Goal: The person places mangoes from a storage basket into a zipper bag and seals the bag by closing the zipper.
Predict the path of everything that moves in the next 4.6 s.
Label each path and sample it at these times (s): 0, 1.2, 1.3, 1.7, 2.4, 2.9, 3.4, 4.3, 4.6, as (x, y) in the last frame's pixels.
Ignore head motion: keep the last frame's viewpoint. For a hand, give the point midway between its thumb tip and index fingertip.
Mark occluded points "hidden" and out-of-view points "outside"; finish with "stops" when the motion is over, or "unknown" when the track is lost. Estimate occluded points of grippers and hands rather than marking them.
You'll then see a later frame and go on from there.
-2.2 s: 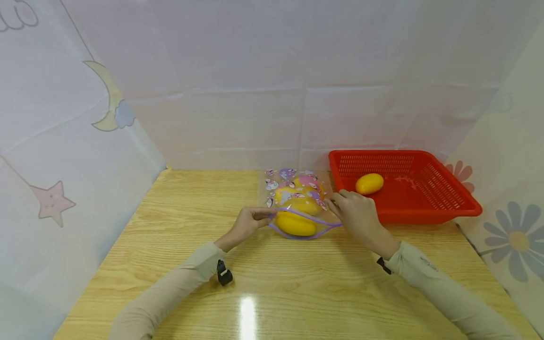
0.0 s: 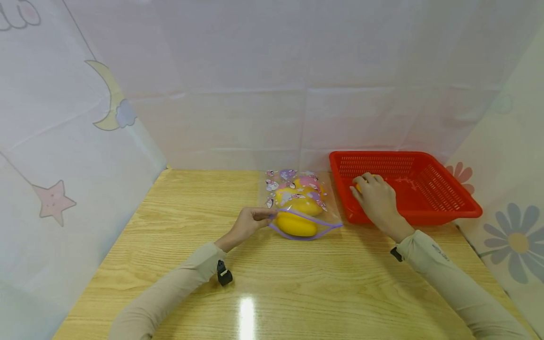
right hand: (359, 187) (369, 187) (369, 187) (371, 185) (375, 184) stops

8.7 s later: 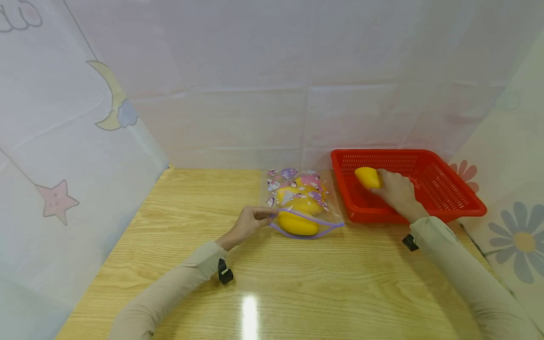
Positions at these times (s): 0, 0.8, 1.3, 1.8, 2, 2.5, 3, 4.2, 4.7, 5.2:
yellow mango: (368, 178) (367, 176) (366, 176) (364, 175) (365, 176) (364, 176) (363, 176) (359, 176) (357, 179) (353, 181)
right hand: (381, 181) (379, 179) (379, 179) (378, 178) (378, 179) (377, 179) (375, 179) (372, 178) (369, 181) (366, 183)

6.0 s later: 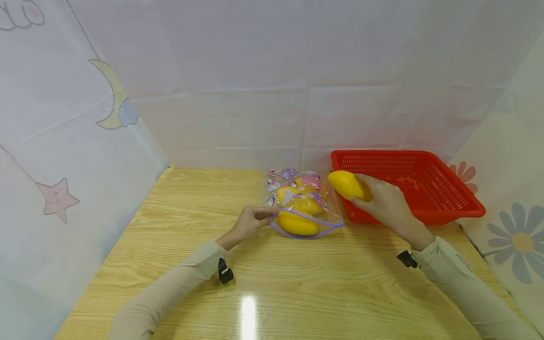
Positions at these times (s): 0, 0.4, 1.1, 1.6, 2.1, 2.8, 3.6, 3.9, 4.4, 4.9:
yellow mango: (348, 185) (344, 189) (338, 193) (332, 197) (326, 202) (319, 210) (312, 218) (309, 220) (304, 227) (301, 233)
right hand: (359, 188) (356, 191) (349, 197) (344, 201) (338, 207) (331, 214) (323, 223) (322, 225) (318, 231) (311, 236)

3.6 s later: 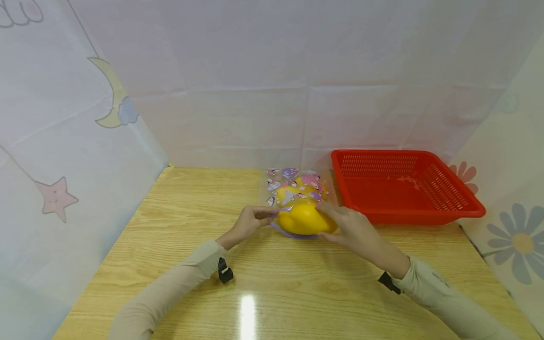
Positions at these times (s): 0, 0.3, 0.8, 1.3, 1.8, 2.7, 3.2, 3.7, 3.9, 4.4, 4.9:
yellow mango: (312, 218) (309, 220) (304, 227) (301, 233) (300, 236) (298, 235) (297, 232) (296, 229) (295, 227) stops
right hand: (323, 222) (322, 225) (318, 231) (312, 236) (310, 240) (308, 237) (307, 235) (306, 233) stops

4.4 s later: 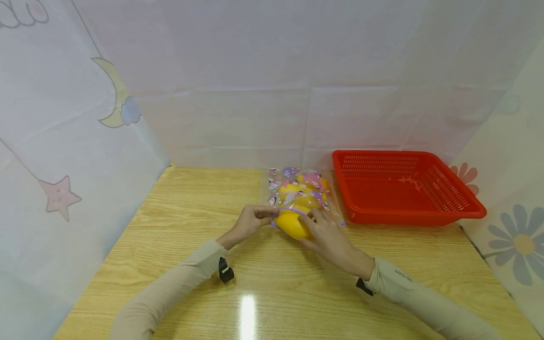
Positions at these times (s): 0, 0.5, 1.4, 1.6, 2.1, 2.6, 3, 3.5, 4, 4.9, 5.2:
yellow mango: (294, 225) (293, 223) (293, 221) (292, 221) (292, 222) (292, 224) (293, 224) (296, 223) (296, 223) (294, 221) (292, 213)
left hand: (281, 216) (281, 216) (280, 215) (280, 216) (280, 217) (280, 218) (280, 219) (280, 222) (280, 226) (274, 226) (269, 218)
right hand: (306, 231) (305, 230) (304, 227) (304, 227) (306, 227) (308, 225) (312, 225) (335, 219) (338, 220) (337, 220) (338, 214)

